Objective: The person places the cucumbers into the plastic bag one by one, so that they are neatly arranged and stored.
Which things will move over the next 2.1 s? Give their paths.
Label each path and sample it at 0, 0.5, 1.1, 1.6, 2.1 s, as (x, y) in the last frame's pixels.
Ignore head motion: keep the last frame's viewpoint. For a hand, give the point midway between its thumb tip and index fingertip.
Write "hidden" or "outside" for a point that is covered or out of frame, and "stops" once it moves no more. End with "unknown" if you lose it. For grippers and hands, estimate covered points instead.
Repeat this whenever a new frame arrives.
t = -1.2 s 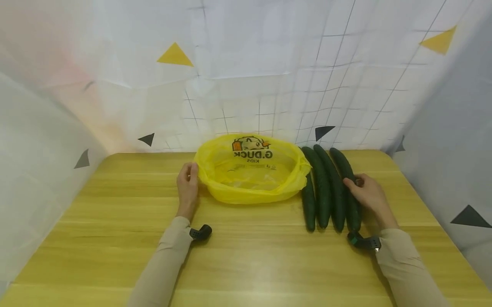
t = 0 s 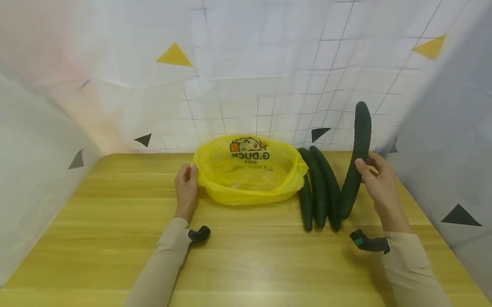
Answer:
dark green cucumber: (359, 158) (368, 137) (364, 127) (345, 123) (303, 137)
right hand: (364, 157) (366, 144) (356, 137) (337, 132) (306, 141)

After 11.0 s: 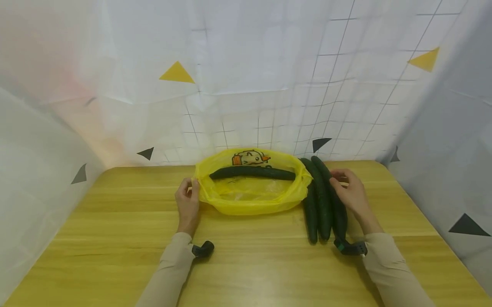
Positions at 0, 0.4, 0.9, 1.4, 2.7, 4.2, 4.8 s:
dark green cucumber: (334, 195) (334, 195) (334, 195) (334, 195) (336, 196) (339, 190) (342, 178)
right hand: (336, 175) (337, 180) (338, 183) (338, 185) (340, 187) (346, 181) (351, 172)

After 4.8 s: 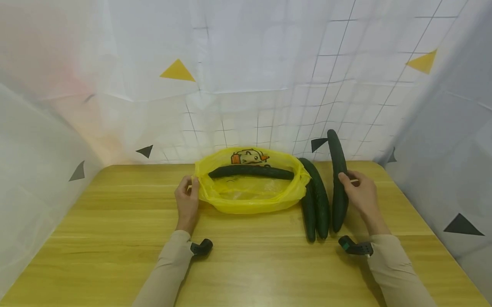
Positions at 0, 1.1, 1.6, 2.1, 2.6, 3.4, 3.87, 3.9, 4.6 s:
dark green cucumber: (341, 177) (344, 161) (343, 154) (344, 147) (342, 145) (328, 137) (323, 135) (322, 135) (311, 139)
right hand: (349, 172) (353, 160) (350, 155) (348, 151) (344, 149) (329, 144) (325, 142) (324, 142) (314, 145)

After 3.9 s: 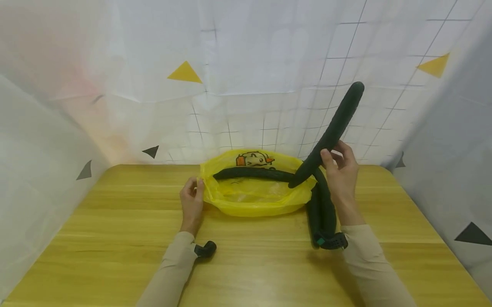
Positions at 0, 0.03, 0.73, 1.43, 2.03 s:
dark green cucumber: (331, 138) (329, 138) (318, 142) (304, 151) (286, 155)
right hand: (332, 145) (331, 145) (321, 148) (310, 156) (294, 160)

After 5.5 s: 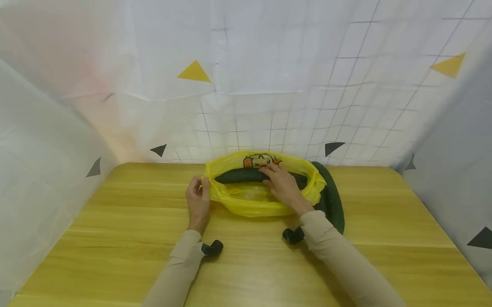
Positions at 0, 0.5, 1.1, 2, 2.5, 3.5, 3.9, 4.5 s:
right hand: (266, 175) (265, 177) (264, 179) (271, 178) (280, 176) (307, 181) (322, 178) (341, 177)

